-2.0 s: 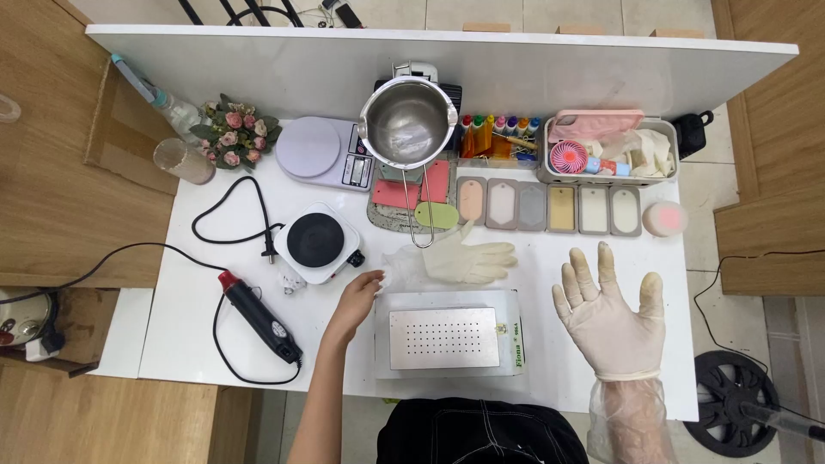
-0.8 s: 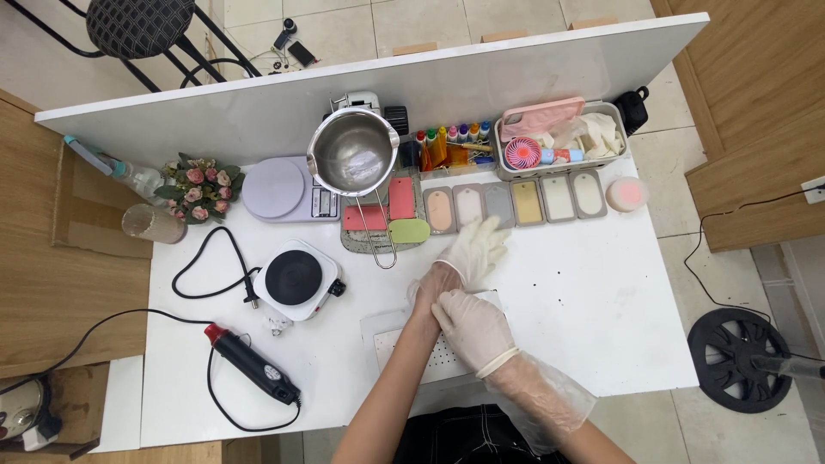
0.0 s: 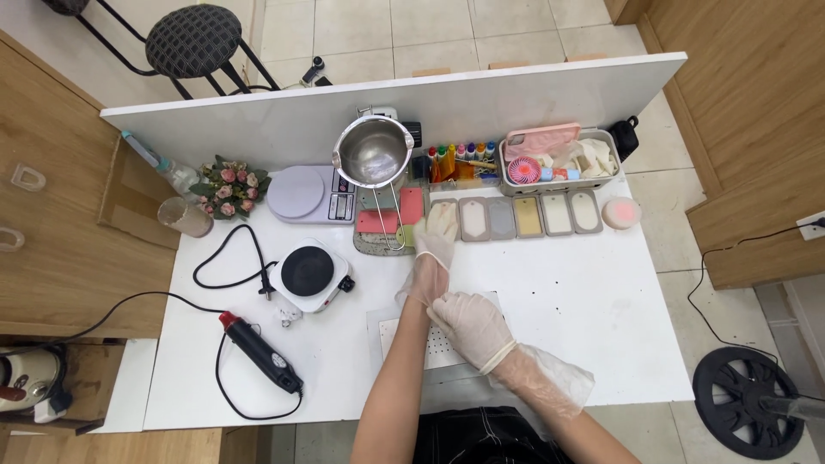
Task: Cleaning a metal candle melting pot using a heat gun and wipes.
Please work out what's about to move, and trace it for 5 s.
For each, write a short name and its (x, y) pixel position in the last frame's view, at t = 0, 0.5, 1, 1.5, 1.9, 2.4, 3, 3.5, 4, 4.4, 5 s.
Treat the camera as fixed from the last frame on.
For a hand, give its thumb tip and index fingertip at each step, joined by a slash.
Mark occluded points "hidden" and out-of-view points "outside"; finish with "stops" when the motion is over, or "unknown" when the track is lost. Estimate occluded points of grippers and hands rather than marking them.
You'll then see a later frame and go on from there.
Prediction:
left hand: (428, 215)/(446, 199) (416, 205)/(426, 194) (408, 195)/(418, 183) (440, 205)/(430, 193) (452, 178)/(441, 161) (433, 174)/(446, 166) (399, 117)/(443, 66) (379, 126)/(435, 62) (382, 126)/(416, 58) (385, 145)/(407, 55) (435, 189)/(432, 151)
right hand: (431, 314)/(444, 317) (423, 302)/(442, 307) (434, 293)/(443, 297) (446, 280)/(467, 273) (450, 271)/(466, 283) (449, 279)/(471, 294) (497, 323)/(509, 311) (483, 318)/(496, 335) (477, 295)/(482, 280) (481, 303)/(512, 270) (500, 334)/(477, 284)

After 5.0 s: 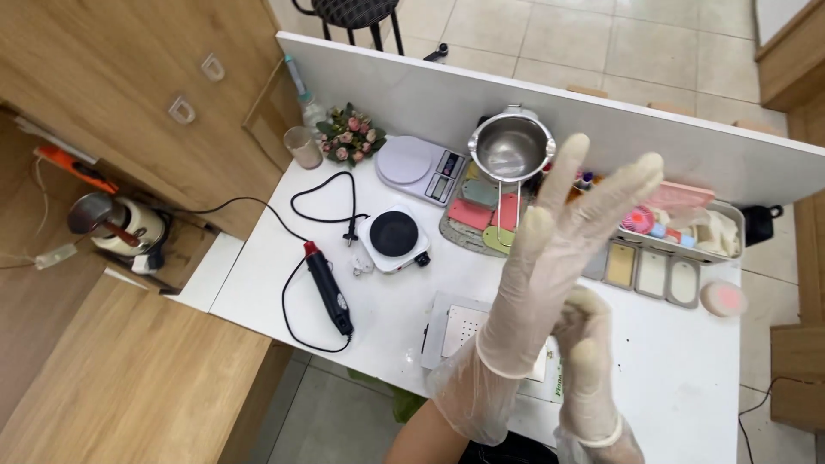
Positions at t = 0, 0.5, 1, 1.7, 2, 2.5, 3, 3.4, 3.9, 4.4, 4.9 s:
steel melting pot with wire handle: (512, 147) (512, 147) (512, 147) (512, 147) (512, 147) (484, 155) (289, 241) (213, 234) (186, 250) (174, 256) (233, 271)
black heat gun with red nozzle: (329, 289) (329, 289) (292, 262) (268, 229) (219, 169) (219, 169) (219, 169) (219, 169) (219, 169) (217, 207) (215, 247)
left hand: (580, 196)/(605, 158) (297, 273)/(330, 245) (322, 281)/(287, 269) (314, 282)/(293, 249) (333, 257)/(309, 224) (361, 277)/(364, 262) (314, 298)/(313, 312) (258, 285)/(265, 291) (209, 308)/(231, 307) (216, 323)/(214, 339) (225, 295)/(219, 300)
right hand: (588, 351)/(566, 300) (418, 393)/(418, 397) (449, 291)/(437, 298) (419, 340)/(424, 340) (527, 258)/(566, 263) (489, 222)/(475, 235) (299, 359)/(304, 361) (245, 345)/(258, 328) (312, 307)/(327, 317) (308, 309)/(330, 304) (328, 331)/(345, 305)

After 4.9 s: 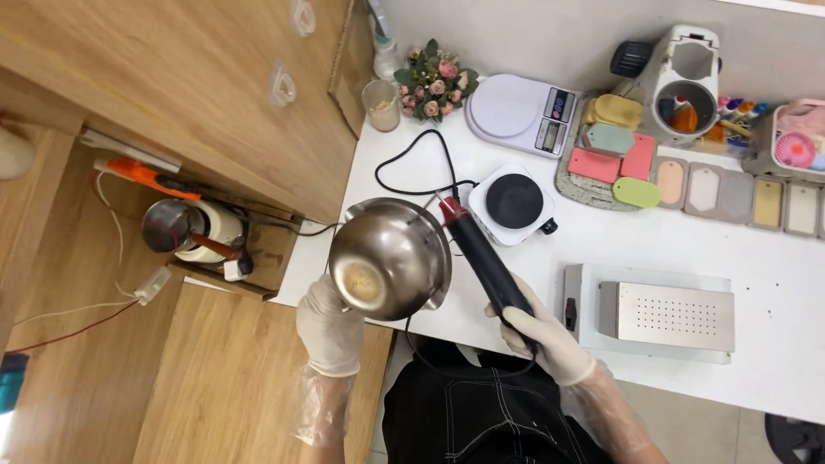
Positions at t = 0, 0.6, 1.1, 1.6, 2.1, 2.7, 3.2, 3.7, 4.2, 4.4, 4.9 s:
steel melting pot with wire handle: (388, 259) (453, 163) (476, 166) (475, 177) (495, 181) (496, 186) (502, 196) (504, 198) (501, 195) (495, 191) (497, 189)
black heat gun with red nozzle: (490, 268) outside (823, 215) (764, 249) (784, 224) (789, 211) (794, 208) (798, 206) (783, 208) (794, 214) (770, 224)
left hand: (360, 281)/(356, 288) (393, 192)/(360, 207) (411, 203)/(374, 216) (385, 122)/(377, 170) (398, 116)/(391, 164) (400, 118)/(394, 167) (403, 117)/(394, 165) stops
right hand: (509, 313)/(495, 273) (677, 338)/(617, 282) (695, 296)/(655, 264) (655, 402)/(627, 331) (643, 371)/(613, 322) (641, 361)/(616, 317) (654, 359)/(624, 321) (653, 360)/(621, 320) (659, 355)/(623, 320) (672, 360)/(625, 333) (651, 368)/(612, 341)

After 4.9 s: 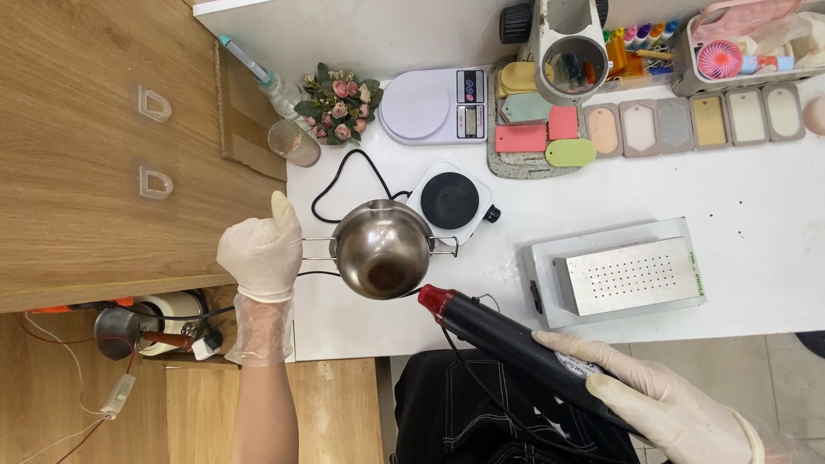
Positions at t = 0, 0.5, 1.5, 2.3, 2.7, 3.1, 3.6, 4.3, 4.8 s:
steel melting pot with wire handle: (382, 249) (378, 253) (388, 241) (384, 241) (379, 251) (375, 264) (359, 256) (293, 277) (308, 294)
black heat gun with red nozzle: (522, 351) (525, 345) (520, 348) (496, 394) (495, 397) (522, 355) (486, 422) (432, 343) (367, 314)
left hand: (280, 194)/(283, 245) (283, 198)/(286, 242) (286, 199)/(290, 241) (293, 199)/(295, 271) (285, 212)/(286, 284) (272, 251)/(281, 315) (242, 253)/(263, 309) (220, 316)/(264, 350) (244, 326)/(282, 354)
right hand: (587, 377)/(553, 350) (593, 375)/(554, 343) (582, 384)/(546, 351) (571, 426)/(545, 378) (581, 428)/(554, 386) (587, 410)/(566, 330) (580, 435)/(538, 374) (506, 342)/(488, 303) (421, 306)/(403, 289)

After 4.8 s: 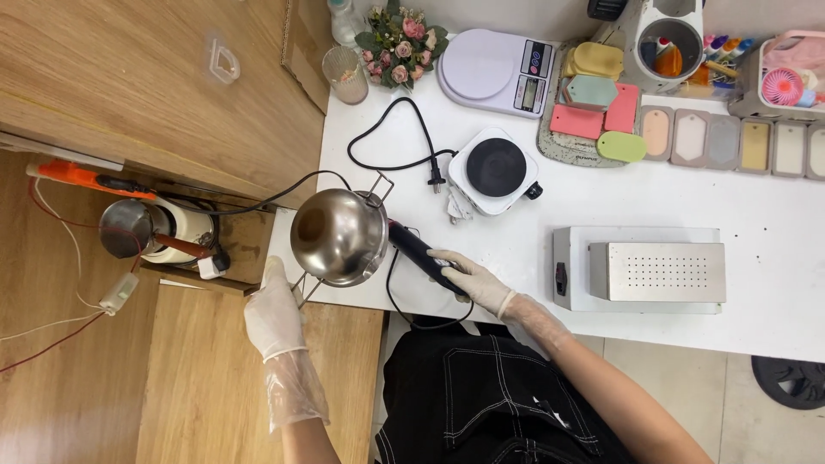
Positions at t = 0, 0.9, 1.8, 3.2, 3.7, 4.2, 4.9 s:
steel melting pot with wire handle: (339, 237) (402, 209) (502, 208) (497, 211) (500, 220) (480, 213) (493, 179)
black heat gun with red nozzle: (424, 258) (438, 234) stops
crumpled white wipe: (459, 205) (460, 203) (558, 153) (642, 153) (615, 153) (685, 132) (650, 57)
left hand: (269, 255)/(301, 293) (377, 254)/(342, 288) (480, 249)/(422, 271) (426, 205)/(403, 242) (437, 206)/(415, 237) (411, 208)/(401, 247) (429, 185)/(408, 234)
right hand: (446, 274)/(427, 255) (472, 201)/(472, 193) (533, 208)/(525, 172) (648, 182)/(605, 151) (564, 219)/(559, 173) (596, 207)/(618, 162) (575, 162)/(572, 107)

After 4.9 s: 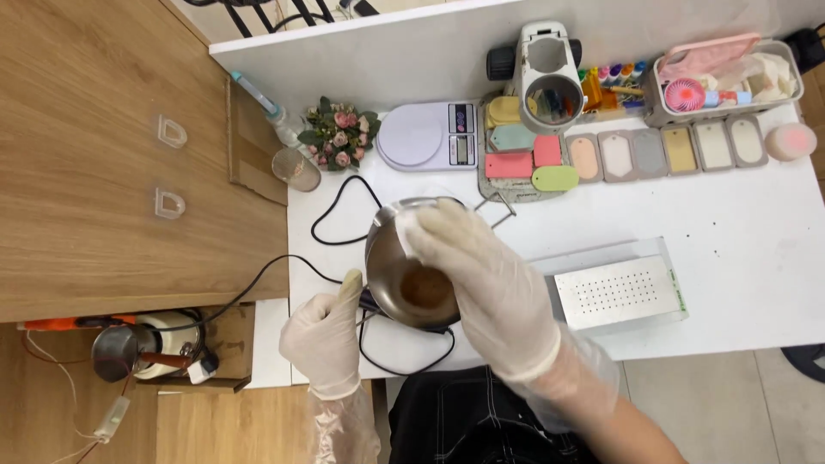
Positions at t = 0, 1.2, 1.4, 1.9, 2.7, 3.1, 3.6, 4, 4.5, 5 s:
steel melting pot with wire handle: (415, 264) (434, 254) (425, 267) (431, 279) (427, 285) (419, 277) (415, 272) (427, 280) (417, 281) (448, 307)
crumpled white wipe: (410, 232) (391, 283) (441, 218) (454, 252) (506, 250) (545, 257) (500, 267) (523, 271) (479, 258) (496, 249)
left hand: (359, 282)/(351, 326) (371, 295)/(349, 326) (368, 294)/(350, 319) (369, 285)/(369, 317) (349, 271)/(354, 303) (356, 269)/(366, 290) (355, 275)/(371, 299) (363, 282)/(375, 295) (347, 293)/(367, 319) (410, 336)/(398, 316)
right hand: (447, 260)/(422, 230) (441, 301)/(395, 282) (469, 246)/(453, 214) (462, 279)/(462, 247) (528, 253)/(511, 228) (565, 268)/(569, 243) (509, 275)/(516, 244) (526, 265)/(523, 237) (474, 274)/(474, 250) (506, 267)/(499, 252)

